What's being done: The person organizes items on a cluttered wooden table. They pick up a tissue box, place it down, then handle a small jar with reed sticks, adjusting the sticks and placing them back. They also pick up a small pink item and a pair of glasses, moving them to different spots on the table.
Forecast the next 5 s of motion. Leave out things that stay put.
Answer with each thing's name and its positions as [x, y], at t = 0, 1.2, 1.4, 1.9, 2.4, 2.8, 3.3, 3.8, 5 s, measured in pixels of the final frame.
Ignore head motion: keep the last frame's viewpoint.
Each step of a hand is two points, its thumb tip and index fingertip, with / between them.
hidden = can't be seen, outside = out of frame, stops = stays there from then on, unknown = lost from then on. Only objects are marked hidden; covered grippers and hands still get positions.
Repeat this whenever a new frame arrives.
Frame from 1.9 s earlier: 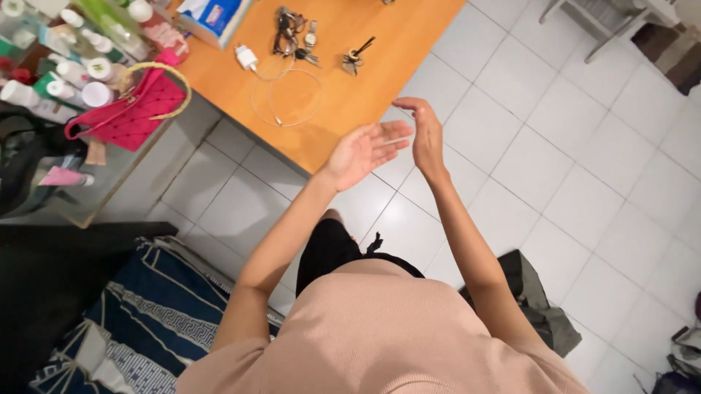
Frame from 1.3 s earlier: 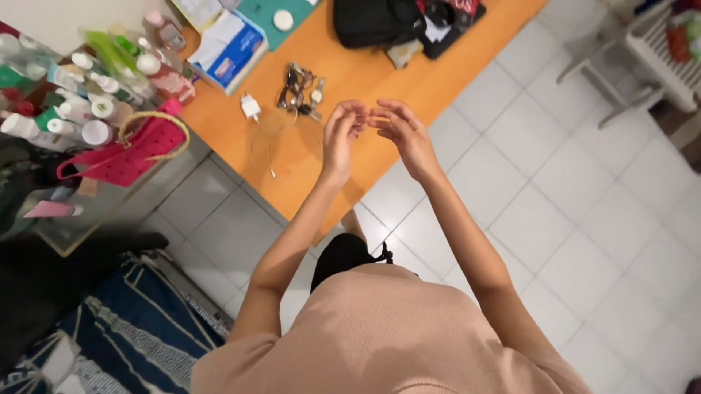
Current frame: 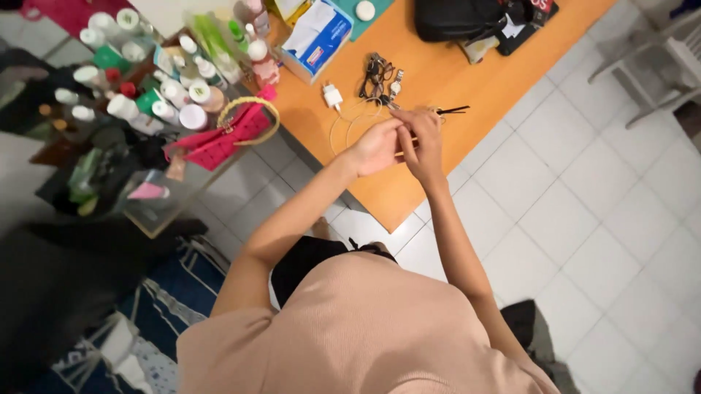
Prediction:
small round white container: [365, 11] [365, 11] [365, 11] [364, 11] [350, 2] [332, 1] stops
blue and white tissue pack: [315, 41] [315, 41] [315, 41] [315, 41] [315, 41] [315, 41] [315, 41] [319, 38] [308, 28]
left hand: [406, 111]/[421, 124] outside [356, 0]/outside [359, 20]/outside [346, 13]/outside [322, 13]/[322, 0] outside [312, 35]/[304, 11] [312, 48]/[301, 10]
right hand: [402, 125]/[392, 112] [374, 9]/outside outside [368, 14]/outside [345, 1]/outside outside outside [331, 25]/[351, 23] [315, 33]/[342, 16]

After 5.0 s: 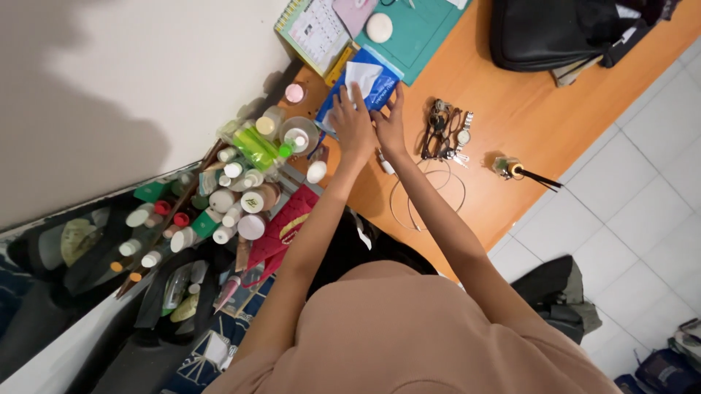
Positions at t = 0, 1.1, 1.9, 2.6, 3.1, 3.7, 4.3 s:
thin-framed glasses: [448, 134] [452, 131] [451, 137] [471, 126] [470, 40] outside outside
left hand: [368, 124]/[353, 85] [446, 143]/[451, 131] [439, 136]/[442, 128] [491, 124]/[489, 120] [479, 37]/[478, 25] outside outside
right hand: [373, 111]/[404, 81] [461, 145]/[467, 131] [454, 143]/[461, 128] [476, 131]/[483, 119] [476, 48]/[479, 39] outside outside

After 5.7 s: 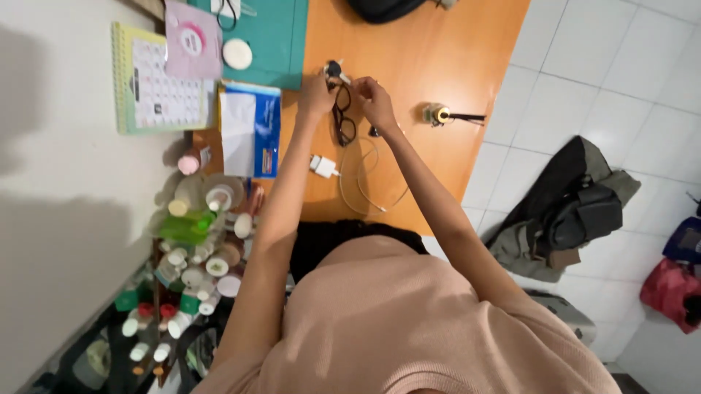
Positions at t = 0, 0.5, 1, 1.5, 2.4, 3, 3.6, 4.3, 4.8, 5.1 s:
thick black-framed glasses: [343, 114] [343, 115] [318, 56] outside outside stops
silver wristwatch: [379, 100] [379, 100] [379, 100] [379, 100] [379, 100] [379, 100] [379, 100] [382, 103] [378, 98] [363, 76]
left hand: [334, 85]/[331, 88] [341, 115]/[338, 115] [314, 63]/[309, 61] outside [290, 4]/outside [333, 77]/[326, 64] [330, 86]/[325, 78] [373, 106]/[378, 100] [381, 92]/[380, 94] [361, 66]/[363, 72]
right hand: [358, 94]/[353, 83] [345, 116]/[347, 99] [324, 69]/[327, 48] outside outside [341, 85]/[344, 62] [338, 90]/[337, 80] [377, 110]/[386, 94] [375, 107]/[378, 94] [361, 82]/[360, 70]

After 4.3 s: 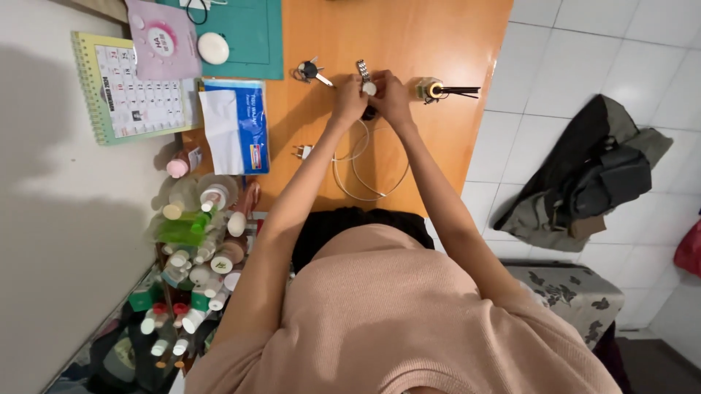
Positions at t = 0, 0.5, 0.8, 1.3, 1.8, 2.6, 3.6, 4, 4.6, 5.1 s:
silver wristwatch: [369, 88] [365, 82] [344, 61] [245, 9] outside stops
bunch of keys: [310, 71] [310, 71] [310, 71] [310, 71] [310, 71] [307, 68] [247, 13] [238, 16] [245, 29] [245, 29]
left hand: [362, 91]/[366, 84] [368, 75]/[368, 77] [342, 50]/[345, 56] [241, 12]/[238, 6] [242, 11]/[228, 6] [305, 74]/[304, 54] [246, 32]/[240, 8] [246, 36]/[230, 11] [302, 68]/[304, 49] [363, 116]/[367, 108]
right hand: [365, 95]/[373, 77] [362, 92]/[364, 78] [342, 68]/[340, 55] [243, 5]/outside outside [314, 72]/[310, 51] [256, 23]/[249, 11] [247, 26]/[235, 10] [310, 51]/[302, 47] [379, 118]/[377, 111]

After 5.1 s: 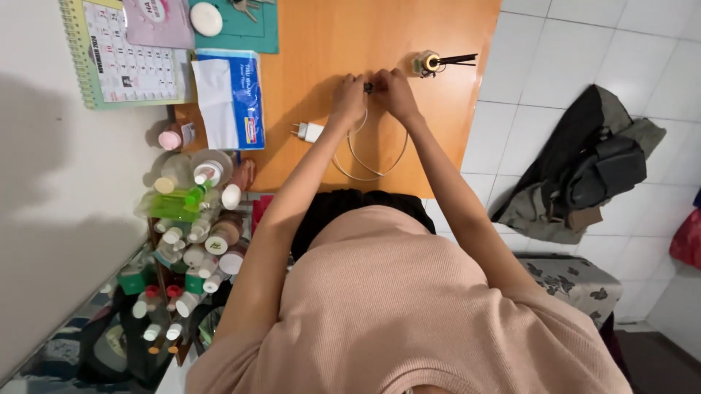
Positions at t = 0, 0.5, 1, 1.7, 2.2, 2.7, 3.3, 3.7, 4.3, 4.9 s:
black-headed key: [369, 86] [353, 67] [265, 28] [261, 21] [242, 21] stops
left hand: [360, 90]/[364, 83] [344, 74]/[349, 73] [252, 34]/[244, 15] [239, 16]/[238, 3] [306, 50]/[304, 37] [404, 101]/[431, 94] [534, 110]/[554, 106] [604, 83]/[611, 66] outside outside
right hand: [376, 92]/[374, 85] [353, 78]/[351, 68] [269, 23]/[279, 33] [258, 24]/[259, 6] [315, 45]/[305, 33] [404, 118]/[389, 108] [557, 113]/[541, 108] [623, 86]/[618, 67] outside outside

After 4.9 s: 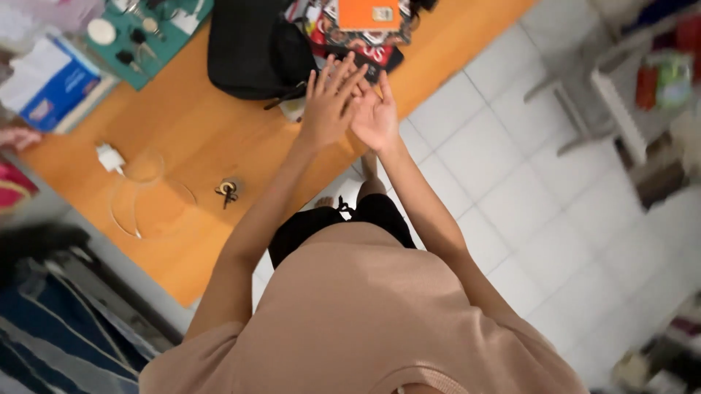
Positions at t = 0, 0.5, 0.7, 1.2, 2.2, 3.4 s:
black leather handbag: [261, 49] [261, 49] [261, 49] [259, 39] [235, 34] [320, 98]
left hand: [358, 95]/[365, 67] [314, 89]/[298, 72] [315, 94]/[301, 72] [317, 92]/[302, 82] [229, 64]/[230, 76] [277, 128]/[266, 141]
right hand: [381, 74]/[349, 65] [340, 11]/[321, 9] [322, 38]/[309, 35] [311, 92]/[289, 65] [276, 33]/[258, 24] [333, 48]/[340, 47]

